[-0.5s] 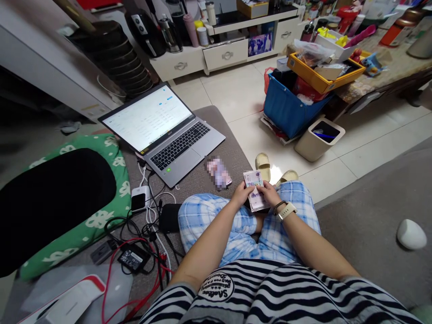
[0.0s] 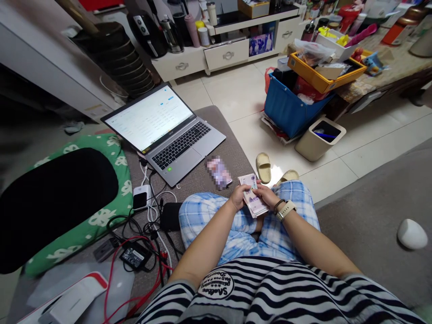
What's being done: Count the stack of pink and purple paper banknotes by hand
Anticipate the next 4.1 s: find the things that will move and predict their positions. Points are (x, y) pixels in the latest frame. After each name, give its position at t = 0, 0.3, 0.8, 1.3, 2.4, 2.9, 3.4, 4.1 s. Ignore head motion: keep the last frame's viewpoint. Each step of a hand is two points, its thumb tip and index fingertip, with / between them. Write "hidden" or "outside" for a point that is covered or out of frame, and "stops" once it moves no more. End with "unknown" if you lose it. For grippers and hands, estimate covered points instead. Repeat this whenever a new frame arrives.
stack of pink and purple banknotes: (253, 195) (245, 191) (243, 191) (244, 191) (251, 197) (261, 186) (259, 191) (253, 186)
left hand: (251, 188)/(259, 182) (244, 185)/(248, 173) (243, 183)/(249, 177) (243, 184)/(250, 177) (252, 193)/(257, 181) (255, 186)/(253, 179) (254, 183)/(256, 183) (248, 177)/(252, 179)
right hand: (251, 191)/(250, 189) (247, 197)/(248, 194) (247, 213)/(246, 186) (247, 211)/(246, 194) (256, 185)/(255, 182) (266, 178)/(264, 178) (261, 181)/(260, 183) (260, 181)/(258, 182)

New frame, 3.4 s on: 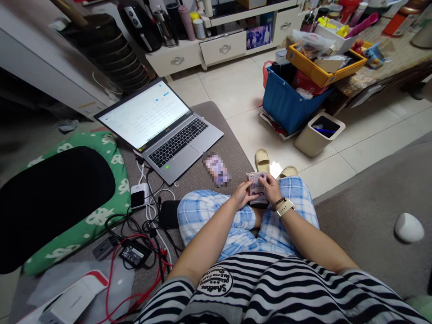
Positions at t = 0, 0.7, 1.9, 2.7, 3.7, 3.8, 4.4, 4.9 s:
stack of pink and purple banknotes: (257, 187) (251, 183) (251, 182) (255, 186) (257, 178) stops
left hand: (253, 180)/(255, 180) (246, 174)/(250, 176) (243, 174)/(251, 176) (252, 178)/(254, 182) stops

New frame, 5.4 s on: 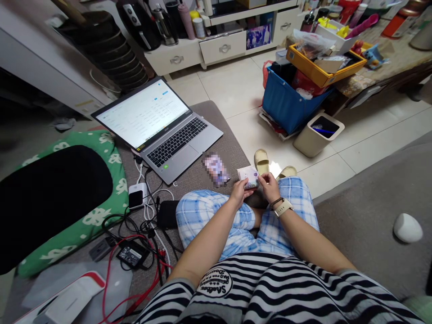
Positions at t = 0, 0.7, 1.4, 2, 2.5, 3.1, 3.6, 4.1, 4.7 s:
right hand: (259, 176)/(261, 178) (258, 177)/(261, 182) (258, 178)/(258, 180) (258, 177)/(259, 182) (259, 177)/(259, 184) (258, 176)/(261, 183) (258, 177)/(260, 183) (258, 178)/(258, 181) (254, 178)/(255, 185)

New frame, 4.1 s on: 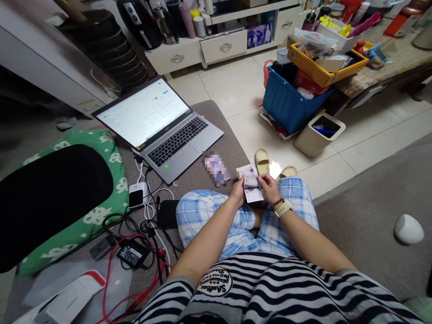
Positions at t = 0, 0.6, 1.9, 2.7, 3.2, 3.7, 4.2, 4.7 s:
stack of pink and purple banknotes: (250, 183) (247, 184) (249, 173) (250, 174) (250, 172) stops
left hand: (245, 175)/(251, 175) (244, 176)/(249, 176) (247, 166)/(250, 166) (251, 167)/(253, 167) (245, 165)/(250, 165) (246, 166)/(251, 167) (246, 166)/(251, 166) (251, 168)/(253, 166)
right hand: (258, 178)/(258, 180) (255, 178)/(255, 185) (257, 165)/(259, 171) (257, 165)/(260, 170) (257, 164)/(258, 170) (258, 164)/(258, 169) (258, 164)/(258, 170) (259, 163)/(262, 168)

